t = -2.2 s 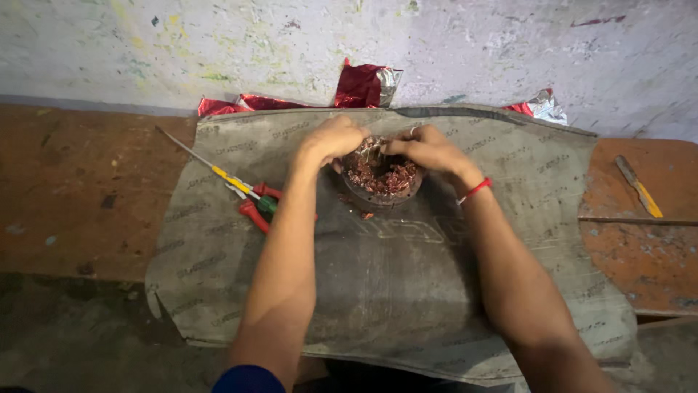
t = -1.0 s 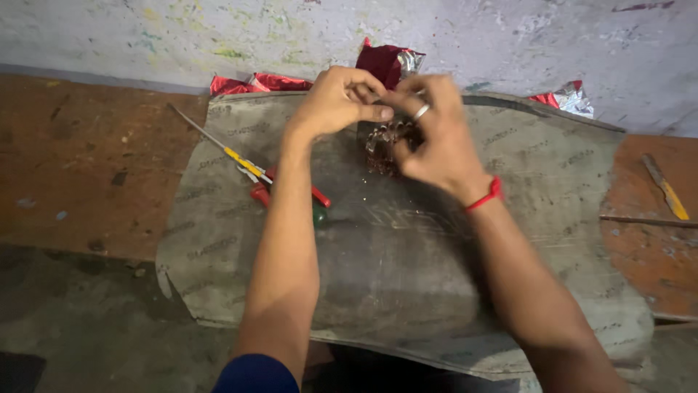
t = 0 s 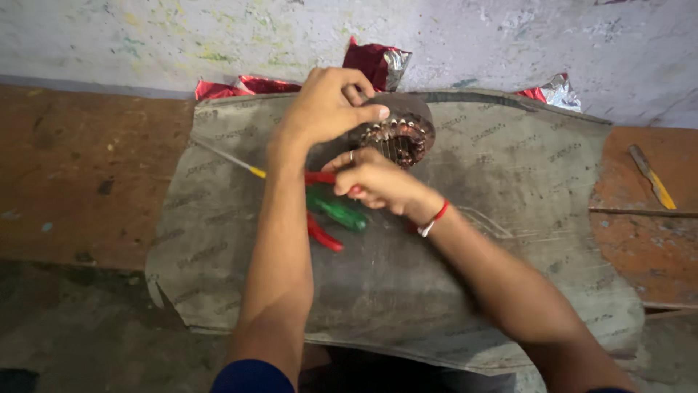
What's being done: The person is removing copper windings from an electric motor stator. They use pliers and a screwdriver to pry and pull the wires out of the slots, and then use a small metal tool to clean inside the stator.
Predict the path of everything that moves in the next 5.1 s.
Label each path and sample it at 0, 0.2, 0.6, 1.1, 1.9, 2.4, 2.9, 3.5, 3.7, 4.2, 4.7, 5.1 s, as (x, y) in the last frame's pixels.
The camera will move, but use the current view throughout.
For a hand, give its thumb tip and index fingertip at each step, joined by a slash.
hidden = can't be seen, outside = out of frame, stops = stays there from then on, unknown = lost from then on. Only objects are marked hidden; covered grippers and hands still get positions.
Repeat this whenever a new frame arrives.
red-handled pliers: (317, 200) (324, 210) (327, 200) (329, 181) (335, 189) (425, 182) (449, 130) (480, 108) (453, 112) (457, 110) (463, 109) (463, 104)
green-handled screwdriver: (262, 175) (264, 183) (308, 196) (313, 205) (305, 215) stops
left hand: (382, 112)/(369, 97) (383, 111)/(370, 96) (377, 103)/(367, 91) (376, 104)/(366, 90) (379, 102)/(373, 82) (380, 98)/(374, 85) (394, 91)/(381, 89) (398, 91)/(384, 91) (396, 89)/(383, 89) (399, 91)/(386, 90) (392, 78)/(383, 82) (381, 86)/(367, 106)
right hand: (343, 188)/(329, 178) (330, 208)/(334, 208) (343, 207)/(334, 199) (337, 206)/(348, 190) (343, 209)/(348, 179) (448, 201)/(413, 180) (455, 150)/(447, 111) (474, 102)/(477, 99) (450, 114)/(457, 101) (457, 110)/(463, 101) (454, 132)/(455, 103) (458, 127)/(456, 101)

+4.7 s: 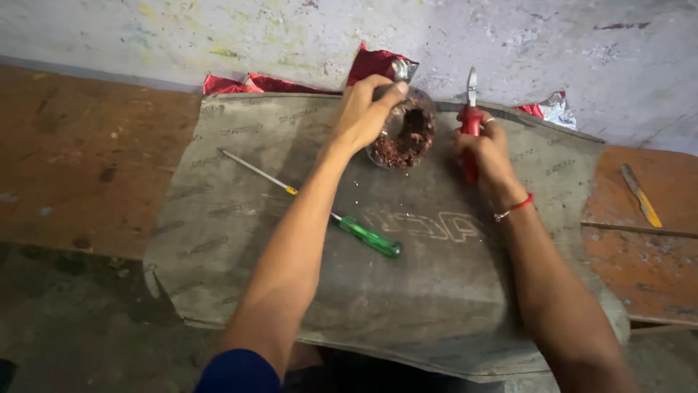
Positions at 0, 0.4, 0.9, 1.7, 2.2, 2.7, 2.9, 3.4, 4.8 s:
motor stator with copper windings: (402, 128) (398, 140) (394, 133) (400, 147) (403, 147) (407, 146) (401, 150) stops
red-handled pliers: (470, 121) (470, 116) (461, 122) (455, 128) (477, 114) (474, 117) (471, 119) (479, 122) (473, 115)
left hand: (405, 86)/(395, 91) (392, 94)/(376, 113) (380, 116)/(388, 106) (396, 124)/(405, 116) (398, 130)/(376, 109) (390, 135)/(381, 123) (386, 132)/(396, 111) (397, 141)/(396, 111) (395, 135)/(390, 109)
right hand: (460, 143)/(461, 115) (464, 139)/(463, 113) (468, 145)/(463, 118) (468, 137)/(461, 117) (470, 135)/(470, 110) (460, 140)/(460, 126) (461, 142)/(465, 126) (465, 126)/(478, 120) (455, 146)/(472, 117)

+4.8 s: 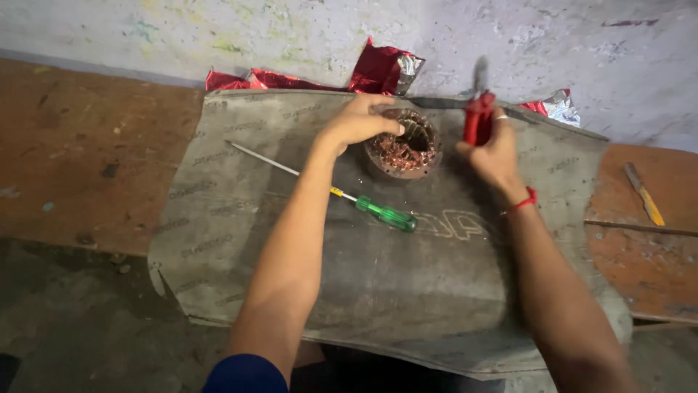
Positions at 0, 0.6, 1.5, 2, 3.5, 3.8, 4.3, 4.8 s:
red-handled pliers: (479, 112) (482, 120) (483, 119) (494, 114) (499, 107) (468, 120) (464, 123) (461, 131)
left hand: (400, 131)/(395, 104) (406, 131)/(397, 118) (407, 130)/(399, 122) (398, 131)/(378, 132) (391, 125)/(365, 124) (392, 139)/(366, 123) (378, 121)/(371, 105) (385, 111)/(381, 119)
right hand: (460, 143)/(478, 114) (478, 126)/(493, 107) (475, 127)/(487, 105) (486, 117)/(502, 107) (475, 137)/(481, 121) (449, 147)/(452, 131) (453, 149)/(455, 131) (467, 133)/(482, 126)

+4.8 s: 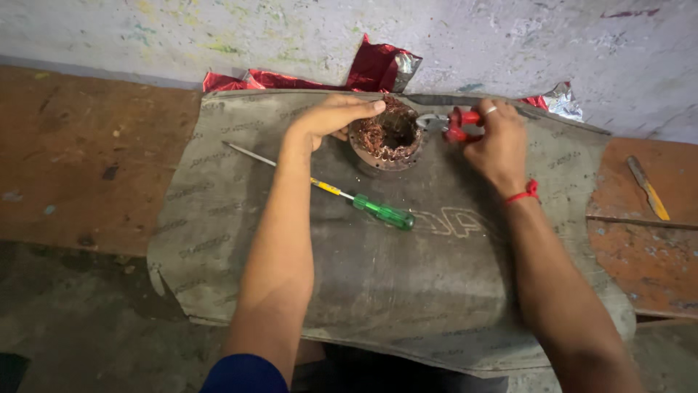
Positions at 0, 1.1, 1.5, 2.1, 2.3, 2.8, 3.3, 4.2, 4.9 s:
red-handled pliers: (457, 124) (457, 113) (463, 107) (460, 108) (456, 115) (453, 119) (453, 131) (460, 116) (461, 108)
left hand: (379, 107)/(377, 116) (382, 108)/(376, 115) (383, 107)/(378, 116) (380, 104)/(368, 111) (373, 105)/(349, 128) (375, 84)/(374, 108) (373, 78)/(369, 99) (379, 85)/(375, 99) (362, 103)/(373, 107)
right hand: (464, 126)/(478, 119) (471, 121)/(478, 92) (457, 126)/(475, 86) (448, 136)/(451, 119) (444, 139)/(439, 131) (458, 157)/(444, 130) (449, 142)/(460, 119) (458, 123)/(469, 99) (453, 146)/(463, 109)

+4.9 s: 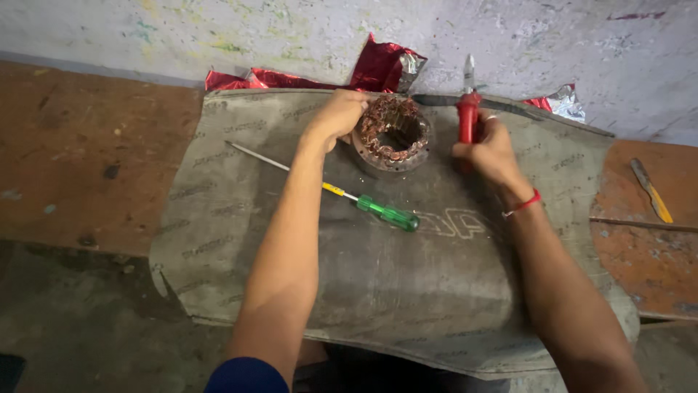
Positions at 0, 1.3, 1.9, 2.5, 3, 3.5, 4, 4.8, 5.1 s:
red-handled pliers: (468, 111) (445, 146) (449, 157) stops
small metal blade with yellow handle: (651, 191) (651, 191) (581, 141) (489, 76) (430, 124) (431, 125) (451, 131) (512, 140) (506, 139)
right hand: (455, 148)/(465, 112) (451, 162)/(463, 131) (614, 162)/(632, 181) (486, 72)/(486, 57) (434, 129)/(435, 96) (443, 131)/(438, 91) (464, 126)/(459, 92) (524, 142)/(525, 136) (516, 147)/(507, 137)

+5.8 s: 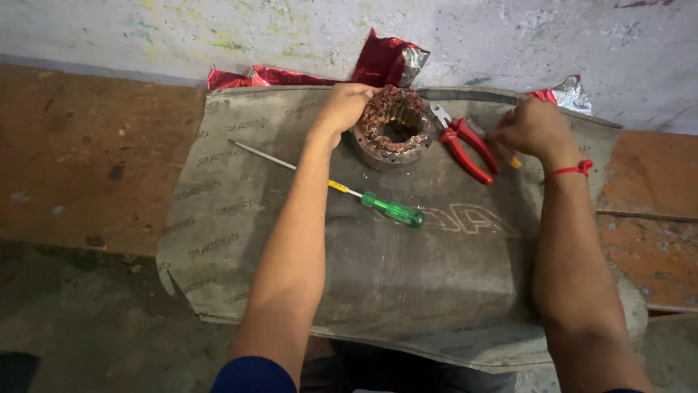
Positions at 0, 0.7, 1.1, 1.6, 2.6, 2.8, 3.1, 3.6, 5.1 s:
small metal blade with yellow handle: (501, 147) (489, 131) (488, 129) (487, 118) (483, 107) (430, 123) (429, 130) (428, 129) (434, 123)
right hand: (496, 136)/(502, 130) (500, 133)/(499, 125) (493, 132)/(506, 126) (494, 123)/(508, 114) (490, 116)/(487, 109) (445, 138)/(438, 126) (435, 140)/(434, 123) (436, 139)/(437, 125) (443, 127)/(444, 116)

